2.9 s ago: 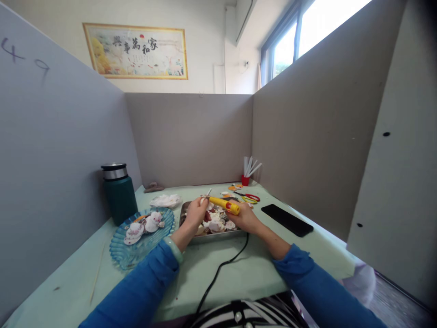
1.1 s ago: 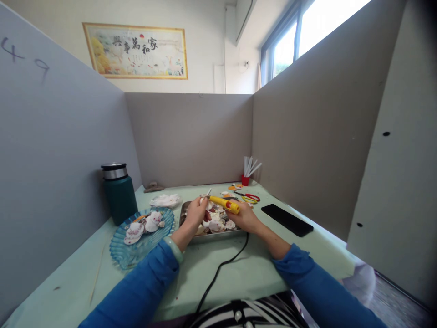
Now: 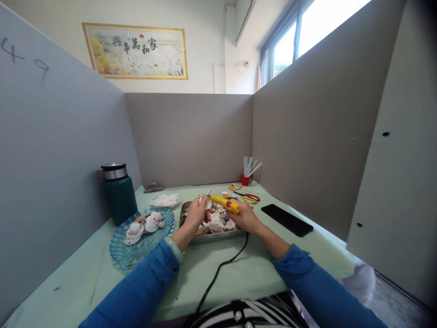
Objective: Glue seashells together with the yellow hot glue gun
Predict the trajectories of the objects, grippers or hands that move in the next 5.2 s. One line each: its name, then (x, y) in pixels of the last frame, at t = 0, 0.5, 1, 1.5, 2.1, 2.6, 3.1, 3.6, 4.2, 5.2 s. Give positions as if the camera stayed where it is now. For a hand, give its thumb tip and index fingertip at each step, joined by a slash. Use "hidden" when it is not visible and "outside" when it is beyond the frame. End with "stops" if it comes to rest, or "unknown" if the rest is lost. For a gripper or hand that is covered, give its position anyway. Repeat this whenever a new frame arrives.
left hand: (208, 196)/(207, 204) (212, 201)/(207, 204) (215, 202)/(212, 206) (215, 202)/(211, 205) (217, 203)/(213, 206) (218, 202)/(213, 208) (218, 204)/(213, 208) (220, 208)/(214, 210) stops

